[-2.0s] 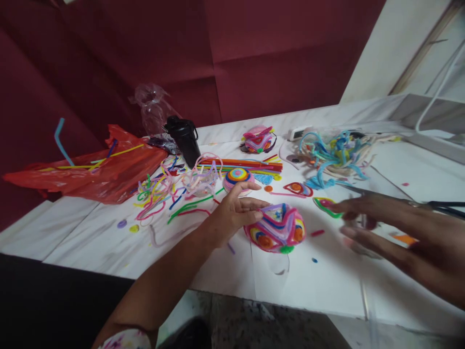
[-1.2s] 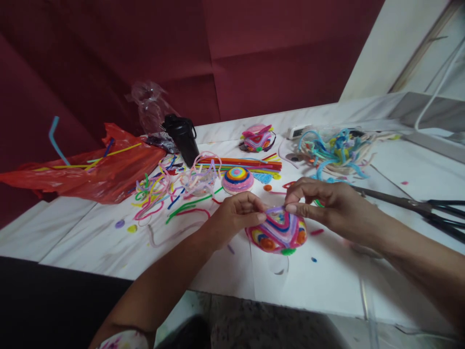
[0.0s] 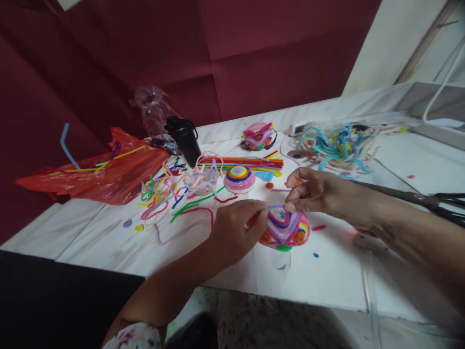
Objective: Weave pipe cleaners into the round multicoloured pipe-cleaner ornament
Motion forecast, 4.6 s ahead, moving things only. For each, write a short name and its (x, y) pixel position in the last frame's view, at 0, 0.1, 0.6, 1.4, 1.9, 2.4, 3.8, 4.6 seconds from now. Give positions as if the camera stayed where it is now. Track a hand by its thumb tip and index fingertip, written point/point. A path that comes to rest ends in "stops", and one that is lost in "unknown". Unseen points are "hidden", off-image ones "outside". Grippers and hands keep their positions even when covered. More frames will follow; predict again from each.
left hand: (268, 213)/(271, 211) (273, 217)/(270, 212) (278, 223)/(268, 214) (273, 224)/(269, 213) (273, 225)/(271, 211) (272, 226)/(273, 215) (278, 223)/(264, 219) (269, 215)/(267, 219)
right hand: (285, 217)/(289, 188) (285, 216)/(289, 188) (286, 220)/(290, 190) (282, 220)/(289, 193) (289, 223)/(292, 199) (288, 226)/(291, 198) (288, 227)/(295, 201) (290, 230)/(299, 203)

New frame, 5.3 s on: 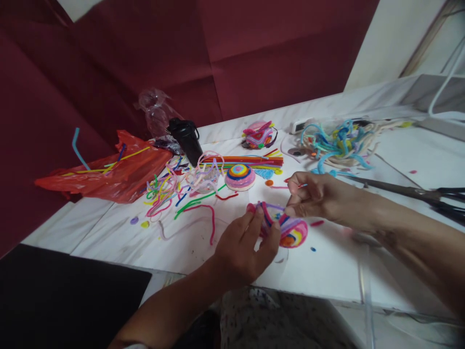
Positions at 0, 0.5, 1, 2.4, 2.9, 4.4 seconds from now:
left hand: (268, 240)/(276, 227) (267, 242)/(278, 226) (263, 242)/(278, 227) (259, 236)/(278, 225) (262, 237)/(278, 227) (263, 232)/(277, 223)
right hand: (283, 221)/(294, 197) (288, 221)/(296, 195) (288, 220)/(295, 196) (289, 213)/(293, 193) (287, 212)/(296, 192) (289, 204)/(292, 196)

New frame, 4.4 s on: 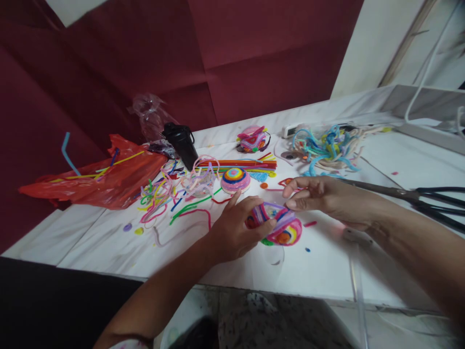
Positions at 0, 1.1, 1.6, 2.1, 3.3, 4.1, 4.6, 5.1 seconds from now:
left hand: (259, 235)/(273, 225) (263, 237)/(274, 225) (264, 234)/(276, 227) (263, 235)/(277, 227) (261, 236)/(274, 228) (276, 241)/(265, 198) (283, 240)/(274, 209) (274, 211)/(275, 216)
right hand: (283, 206)/(286, 199) (262, 213)/(265, 190) (267, 210)/(265, 187) (266, 202)/(265, 189) (269, 204)/(266, 192) (342, 209)/(331, 207) (289, 224)/(288, 232) (289, 221)/(295, 236)

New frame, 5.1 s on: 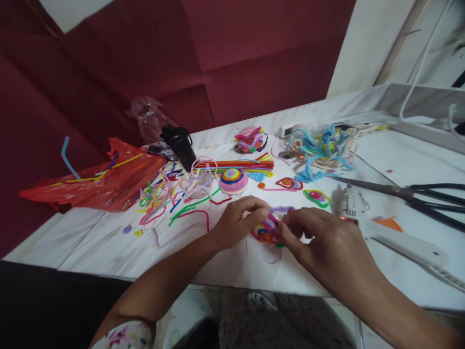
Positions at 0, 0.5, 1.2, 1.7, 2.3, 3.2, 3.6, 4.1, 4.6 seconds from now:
round multicoloured pipe-cleaner ornament: (271, 226) (272, 221) (271, 215) (266, 215) (265, 217) (261, 219) (262, 222) (263, 226) (265, 230)
left hand: (270, 210)/(270, 215) (281, 232)/(276, 222) (269, 219)/(268, 219) (260, 219)/(261, 220) (257, 220)/(256, 223) (256, 216)/(254, 218) (256, 216)/(253, 218) (257, 219)/(253, 220) (256, 217)/(256, 223)
right hand: (283, 221)/(290, 235) (288, 227)/(288, 236) (281, 223)/(283, 225) (268, 220)/(276, 221) (265, 223)/(278, 221) (266, 222)/(277, 218) (265, 221)/(278, 212) (270, 226)/(271, 203) (277, 227)/(273, 199)

